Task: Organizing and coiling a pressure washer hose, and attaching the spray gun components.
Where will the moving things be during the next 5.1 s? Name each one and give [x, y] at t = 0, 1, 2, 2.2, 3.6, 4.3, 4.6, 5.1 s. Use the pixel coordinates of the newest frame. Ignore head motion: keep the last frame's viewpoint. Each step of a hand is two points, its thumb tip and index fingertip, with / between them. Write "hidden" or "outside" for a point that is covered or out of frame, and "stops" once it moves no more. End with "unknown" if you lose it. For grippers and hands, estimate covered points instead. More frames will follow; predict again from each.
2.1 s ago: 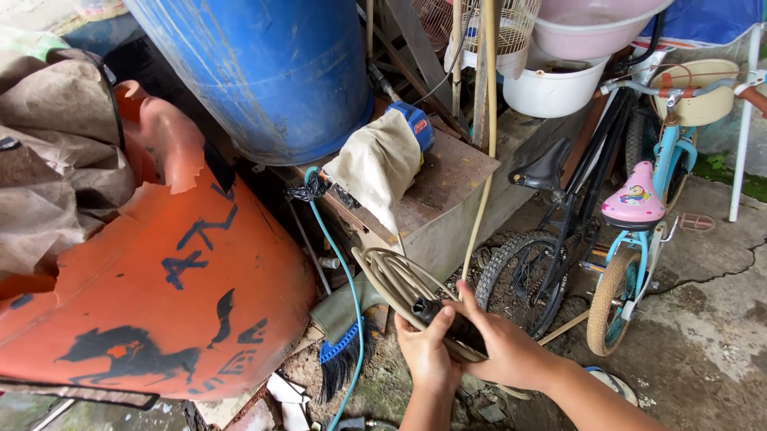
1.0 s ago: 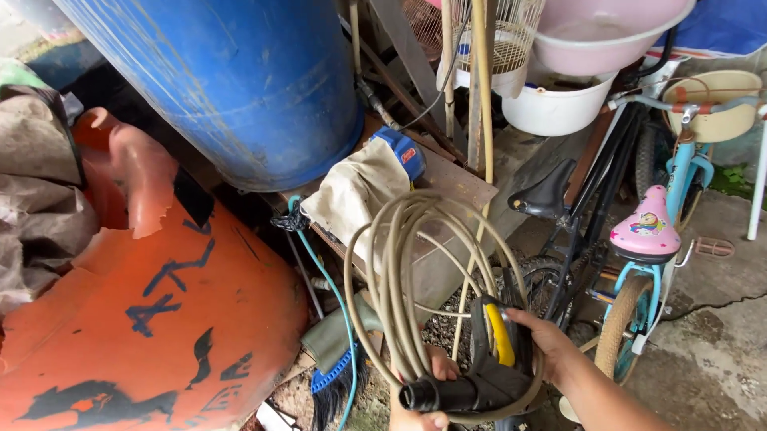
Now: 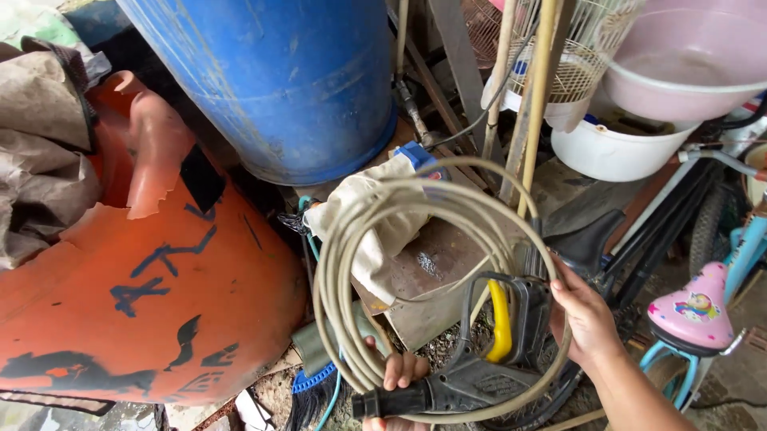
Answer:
coiled hose with yellow-trigger spray gun: [441, 299] [457, 315] [474, 273] [473, 261] [464, 207] [465, 209] [458, 217] [454, 213]
beige cloth: [369, 221] [369, 221] [382, 212] [381, 210] [362, 193] [365, 196] [364, 186] [367, 181]
left hand: [383, 419]/[368, 342] [438, 384]/[429, 357] [379, 207]/[365, 168] [372, 197]/[370, 178] [350, 176]/[344, 163] [352, 183]/[342, 168] [351, 171]/[346, 156] [358, 177]/[349, 156]
right hand: [554, 288]/[551, 256] [522, 332]/[490, 339] [509, 293]/[524, 285] [509, 283]/[523, 276] [490, 195]/[518, 173] [489, 228]/[523, 193] [481, 237]/[524, 215] [484, 221]/[528, 201]

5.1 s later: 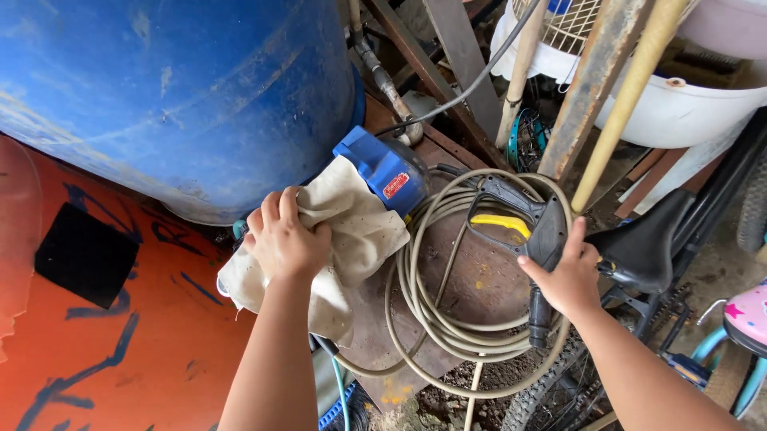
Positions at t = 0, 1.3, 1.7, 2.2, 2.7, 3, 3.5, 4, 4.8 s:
coiled hose with yellow-trigger spray gun: [482, 269] [468, 300] stops
beige cloth: [336, 239] [311, 340] hidden hidden hidden hidden hidden hidden hidden
left hand: [320, 227]/[299, 194] outside outside outside outside outside outside outside outside
right hand: [520, 257]/[580, 216] outside outside outside outside outside outside outside outside

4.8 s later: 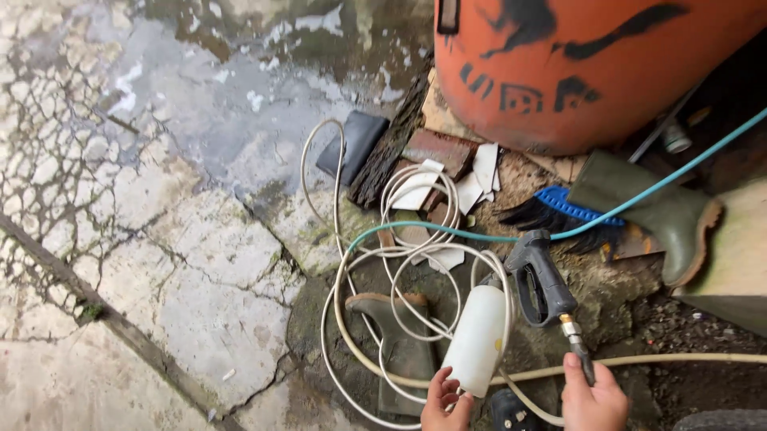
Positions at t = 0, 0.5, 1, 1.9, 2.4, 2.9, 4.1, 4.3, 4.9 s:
black spray gun with white foam bottle: [506, 309] [439, 372] outside outside outside outside hidden hidden outside
long grey-white pressure hose: [407, 293] [386, 285] [338, 393] [309, 401] outside [349, 427] outside outside outside
left hand: [468, 395]/[452, 372] [462, 402]/[440, 366] [254, 430]/[266, 422] outside/[247, 430] outside outside outside outside outside
right hand: [570, 357]/[569, 380] outside outside outside outside outside outside outside outside

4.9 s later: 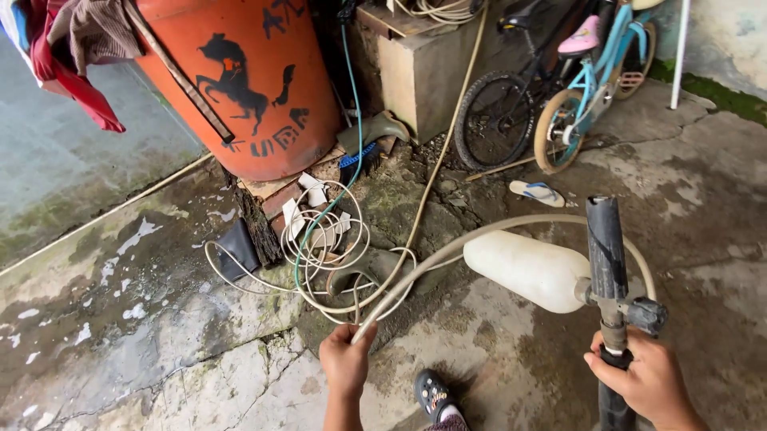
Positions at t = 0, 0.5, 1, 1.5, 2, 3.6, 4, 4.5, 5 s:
black spray gun with white foam bottle: [587, 287] [576, 416] outside outside [333, 412] [280, 280] [289, 289] stops
long grey-white pressure hose: [383, 293] [346, 409] outside outside [250, 338] [297, 249] [289, 260] [299, 254] [309, 248]
green rubber boot: [378, 271] [378, 271] [378, 271] [378, 271] [378, 271] [378, 271] [377, 298] [416, 264] [471, 230]
left hand: [375, 327]/[370, 343] outside outside outside outside/[217, 408] [264, 329]/[259, 328] [273, 325]/[274, 324] unknown
right hand: [593, 355]/[596, 354] outside outside outside outside [338, 292]/[349, 290] [356, 301]/[352, 301] [399, 251]/[413, 253] [374, 276]/[376, 277]

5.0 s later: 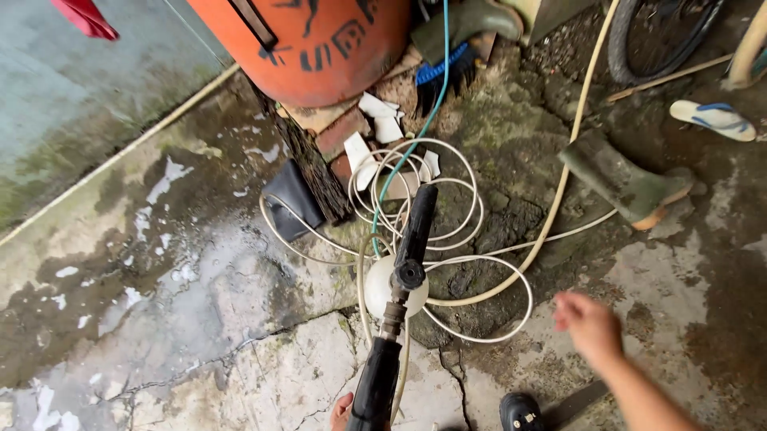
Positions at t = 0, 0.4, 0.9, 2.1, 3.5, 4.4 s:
black spray gun with white foam bottle: [398, 293] [425, 342] outside hidden outside hidden
long grey-white pressure hose: [413, 227] [392, 262] outside hidden outside hidden
left hand: [353, 401]/[348, 397] outside outside unknown
right hand: [562, 300]/[556, 296] outside/[478, 427] outside unknown

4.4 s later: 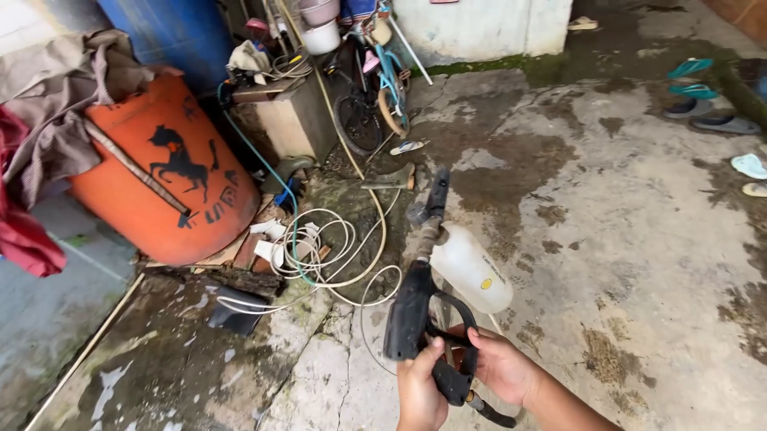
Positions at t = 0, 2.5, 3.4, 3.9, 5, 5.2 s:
black spray gun with white foam bottle: [441, 281] hidden [358, 314] [390, 250] [299, 266] [286, 272]
long grey-white pressure hose: [336, 257] [343, 359] [264, 287] [297, 223] [312, 251] [302, 248]
left hand: [440, 338]/[437, 323] [354, 387]/[339, 388] [216, 288]/[216, 282] [252, 244]/[256, 247] [289, 266]/[288, 250] [275, 271]/[279, 268]

